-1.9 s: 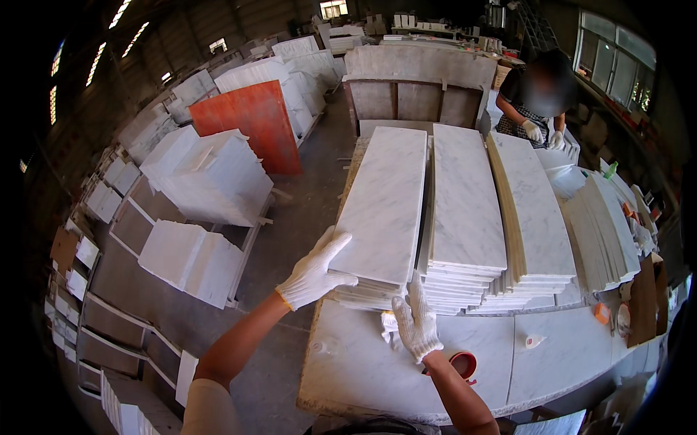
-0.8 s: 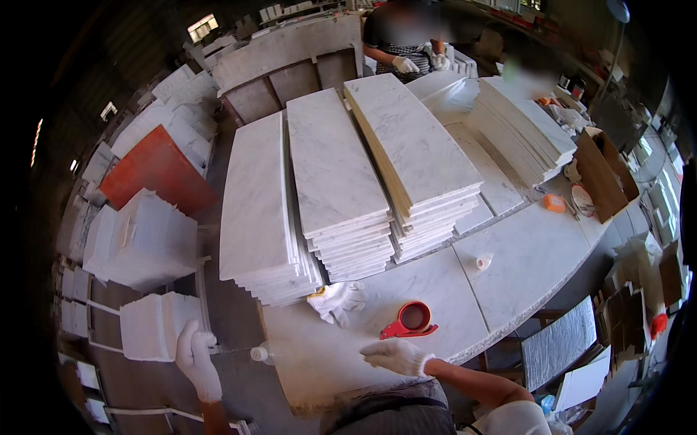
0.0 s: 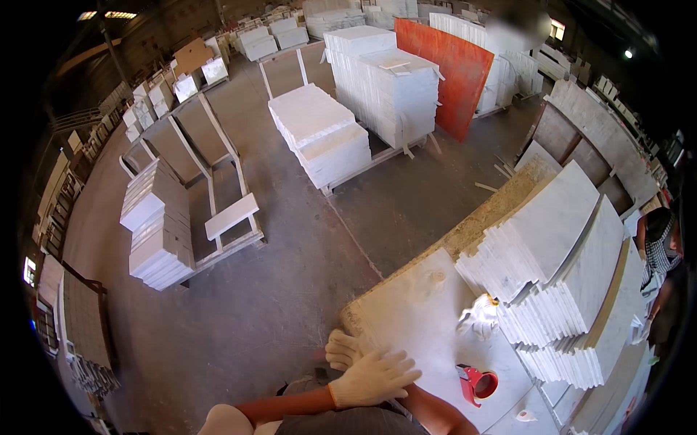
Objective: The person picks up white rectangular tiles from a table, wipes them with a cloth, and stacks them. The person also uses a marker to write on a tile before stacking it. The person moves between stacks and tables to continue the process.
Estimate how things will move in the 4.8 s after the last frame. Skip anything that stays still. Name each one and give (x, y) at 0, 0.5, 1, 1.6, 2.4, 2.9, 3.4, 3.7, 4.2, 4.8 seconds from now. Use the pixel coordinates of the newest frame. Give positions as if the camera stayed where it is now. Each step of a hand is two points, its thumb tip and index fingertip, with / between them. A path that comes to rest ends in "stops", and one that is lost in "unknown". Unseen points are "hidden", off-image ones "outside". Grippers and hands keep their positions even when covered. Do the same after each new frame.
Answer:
left hand: (404, 389)/(413, 371) (241, 286)/(257, 288) (256, 267)/(279, 272) (257, 226)/(266, 233) (300, 146)/(302, 153) (320, 178)/(320, 184) (315, 166)/(304, 176) (314, 164)/(307, 175) stops
right hand: (351, 341)/(337, 336) (245, 319)/(241, 299) (241, 269)/(238, 258) (326, 207)/(329, 213) (353, 135)/(352, 143) (371, 129)/(372, 139) (367, 134)/(378, 137) (366, 139)/(375, 143) (365, 137)/(374, 142) (370, 142)/(378, 150)

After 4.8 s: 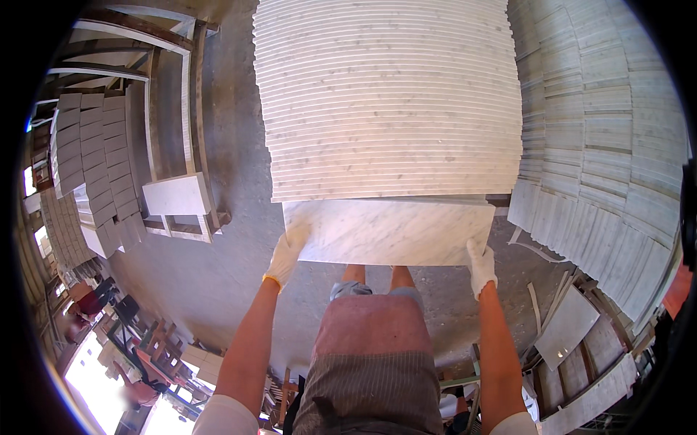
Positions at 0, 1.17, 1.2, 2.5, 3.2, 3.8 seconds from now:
bundle of white marble tiles: (388, 232) (388, 235) (388, 236) (303, 384) (320, 421) (255, 418)
left hand: (306, 233)/(302, 226) (296, 209)/(296, 219) (296, 209)/(297, 218) (286, 384)/(291, 375) outside/(306, 428) outside/(273, 428)
right hand: (469, 241)/(473, 240) (489, 229)/(481, 239) (489, 229)/(480, 238) (381, 183)/(398, 179) (290, 337)/(320, 280) (199, 364)/(212, 330)

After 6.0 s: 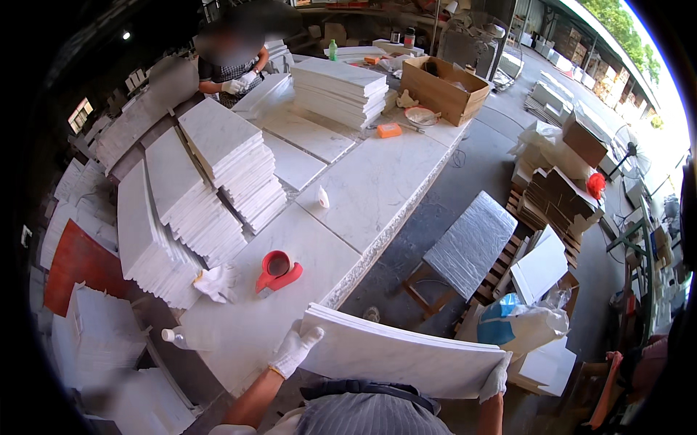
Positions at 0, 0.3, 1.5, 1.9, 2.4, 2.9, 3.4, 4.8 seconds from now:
bundle of white marble tiles: (401, 352) (410, 287) (393, 195) (391, 178) (395, 178) stops
left hand: (320, 331)/(311, 324) (335, 267)/(325, 269) (324, 273)/(328, 269) (327, 244)/(336, 240) (331, 226)/(344, 224) (328, 212)/(337, 208) (331, 208)/(328, 209) (330, 223)/(341, 218)
right hand: (511, 351)/(491, 349) (514, 282)/(497, 281) (425, 140)/(417, 149) (417, 132)/(417, 139) (420, 138)/(421, 142) (426, 136)/(421, 141) (419, 132)/(409, 143) (418, 134)/(409, 145)

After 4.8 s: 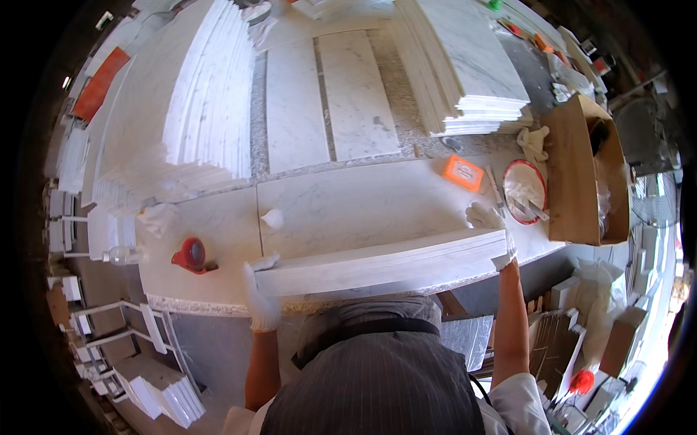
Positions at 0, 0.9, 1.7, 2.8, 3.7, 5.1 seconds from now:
bundle of white marble tiles: (383, 268) (388, 262) (412, 257) (408, 259) (412, 261) (409, 269)
left hand: (244, 267)/(271, 260) (246, 263)/(265, 257) (312, 278)/(307, 257) (375, 287)/(385, 265) (376, 284)/(386, 260) (378, 272)/(372, 253)
right hand: (495, 212)/(475, 206) (501, 241)/(492, 218) (509, 252)/(495, 240) (498, 241)/(494, 227) (502, 252)/(497, 238) (501, 280)/(483, 289)

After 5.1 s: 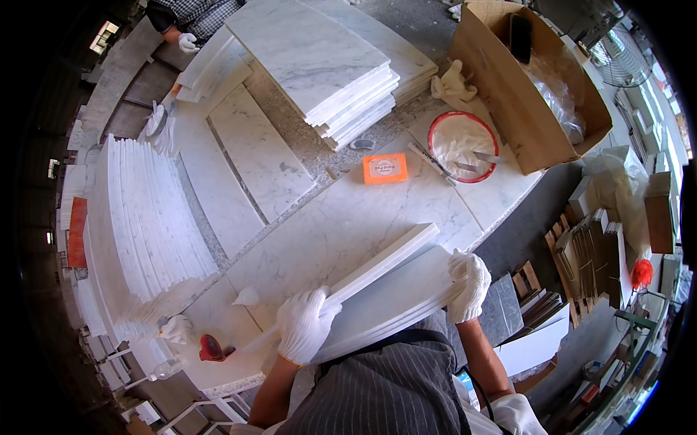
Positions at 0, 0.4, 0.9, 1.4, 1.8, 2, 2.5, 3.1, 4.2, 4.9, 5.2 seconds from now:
bundle of white marble tiles: (365, 296) (363, 302) (355, 306) (342, 285) (348, 303) (348, 304) (346, 308) (345, 308) (346, 310) (343, 314) (335, 314)
left hand: (340, 309)/(327, 295) (336, 322)/(323, 308) (342, 325)/(325, 304) (331, 316)/(311, 279) (344, 336)/(324, 302) (345, 336)/(325, 302) (263, 342)/(240, 327) (241, 343)/(238, 324) (237, 341)/(251, 341) stops
right hand: (471, 260)/(458, 275) (461, 257)/(452, 271) (465, 254)/(451, 251) (455, 225)/(427, 218) (457, 235)/(426, 232) (453, 237)/(426, 235) (449, 235)/(426, 241) (433, 205)/(410, 225) (450, 222)/(421, 225) (464, 224)/(438, 244) (465, 219)/(440, 241)

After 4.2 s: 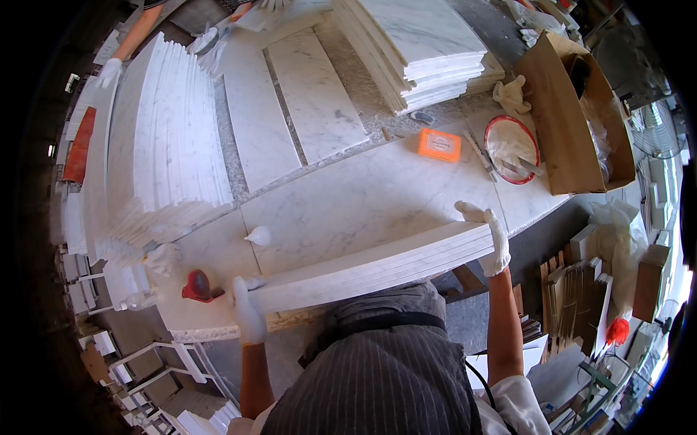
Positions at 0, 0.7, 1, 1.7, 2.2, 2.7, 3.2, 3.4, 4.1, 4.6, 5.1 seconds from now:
bundle of white marble tiles: (372, 270) (370, 273) (363, 271) (352, 265) (364, 265) (367, 253) (363, 248) (359, 247) (351, 259) (360, 250) (360, 251)
left hand: (236, 282)/(251, 285) (231, 284)/(248, 290) (233, 283)/(248, 289) (233, 285)/(246, 282) (243, 287)/(253, 285) (239, 282)/(250, 282) (239, 280)/(250, 281) (238, 277)/(249, 277) (239, 281)/(249, 281) (239, 293)/(242, 285) (290, 296)/(270, 279)
right hand: (491, 210)/(462, 206) (505, 214)/(477, 226) (506, 210)/(480, 224) (495, 191)/(468, 202) (471, 198)/(469, 181) (332, 292)/(325, 256) (506, 246)/(515, 232) (466, 257)/(473, 243) (464, 204)/(454, 196) (481, 204)/(468, 194) (486, 203)/(472, 192)

